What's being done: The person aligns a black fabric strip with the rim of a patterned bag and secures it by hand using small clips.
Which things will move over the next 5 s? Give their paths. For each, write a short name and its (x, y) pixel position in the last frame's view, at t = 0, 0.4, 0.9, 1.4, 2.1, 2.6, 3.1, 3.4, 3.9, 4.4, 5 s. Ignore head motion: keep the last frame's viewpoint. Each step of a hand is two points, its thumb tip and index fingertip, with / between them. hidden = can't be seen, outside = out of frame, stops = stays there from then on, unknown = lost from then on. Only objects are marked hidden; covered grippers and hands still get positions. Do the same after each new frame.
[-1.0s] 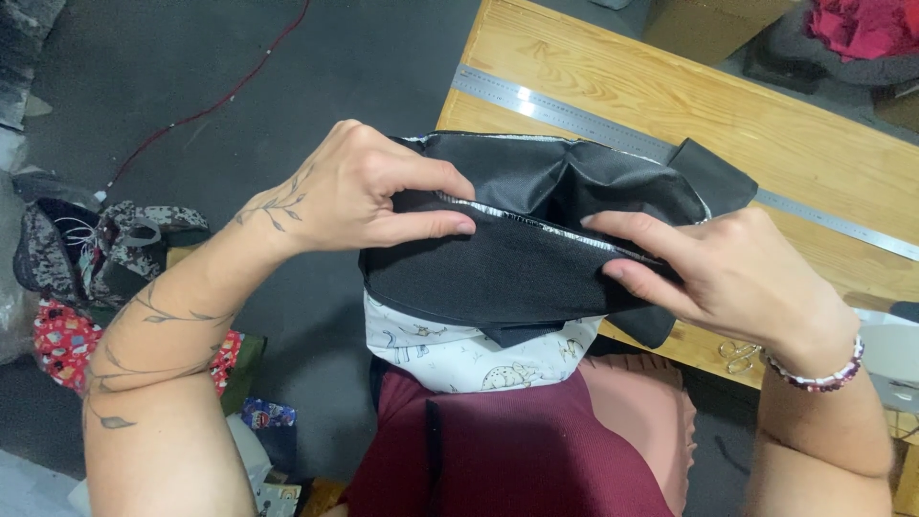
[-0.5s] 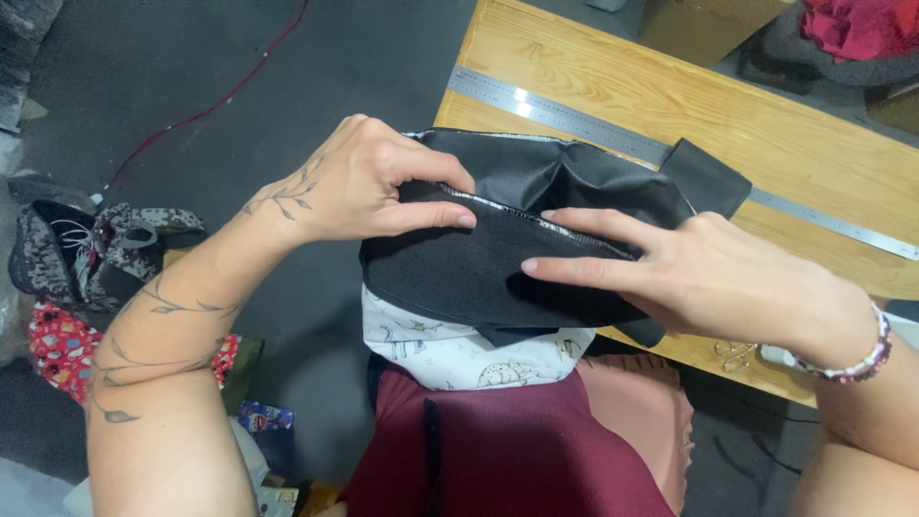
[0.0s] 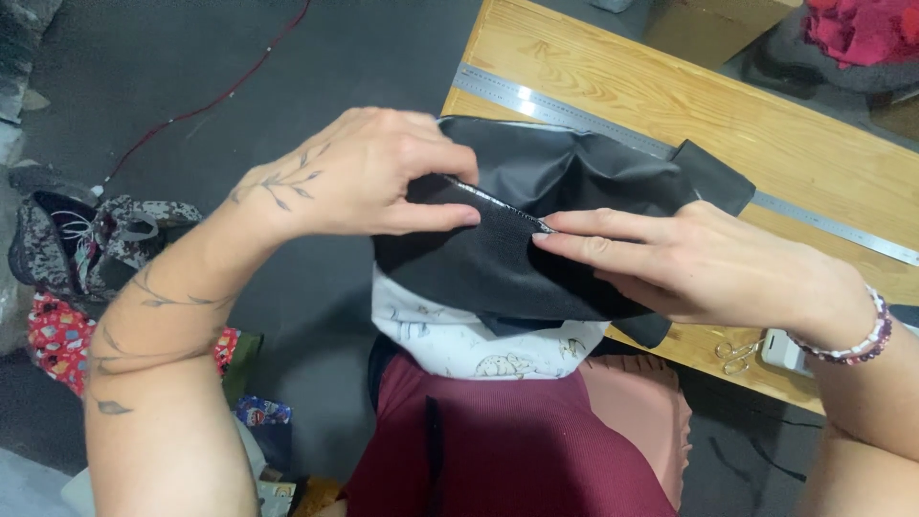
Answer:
patterned fabric bag with black rim and lining: (517, 247) (540, 241) (530, 231) (495, 222) (485, 209) (496, 202) (487, 198) (484, 205) (477, 208) (482, 210) (488, 211)
left hand: (474, 216)/(460, 191) (531, 232)/(535, 218) (518, 199)/(519, 193) (520, 213)/(514, 187) (489, 186)/(487, 180) (480, 185)/(495, 179) (481, 192)/(496, 182) (493, 210)/(507, 198) (490, 214)/(505, 206) (493, 214)/(509, 205) (501, 223)/(517, 214)
right hand: (621, 278)/(544, 239) (617, 271)/(550, 234) (600, 264)/(584, 171) (520, 212)/(530, 199) (675, 114)/(693, 108) (567, 246)/(575, 242) (599, 186)/(602, 187) (534, 222)/(549, 247) (510, 225)/(531, 245) (511, 223)/(528, 241) (519, 223)/(532, 226)

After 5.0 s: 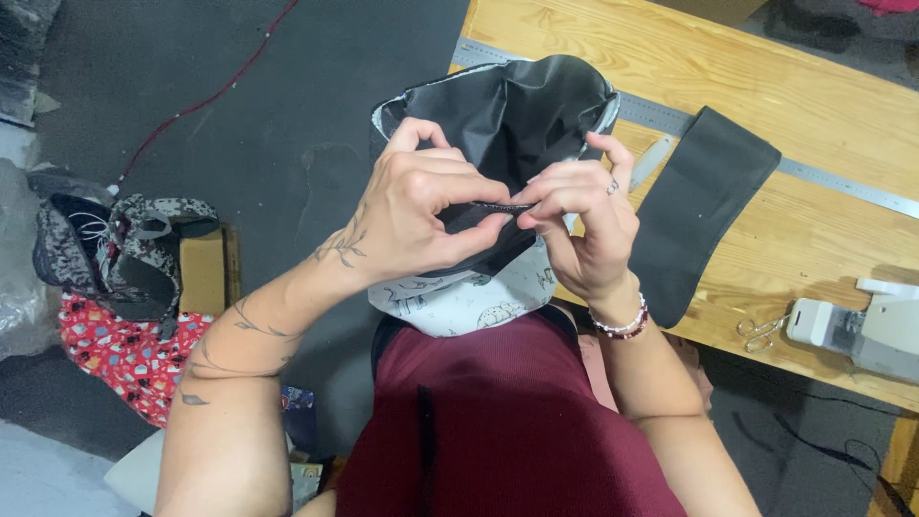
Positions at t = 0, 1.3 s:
left hand: (500, 212)/(516, 202) (497, 243)/(482, 162)
right hand: (518, 213)/(532, 214) (517, 195)/(524, 180)

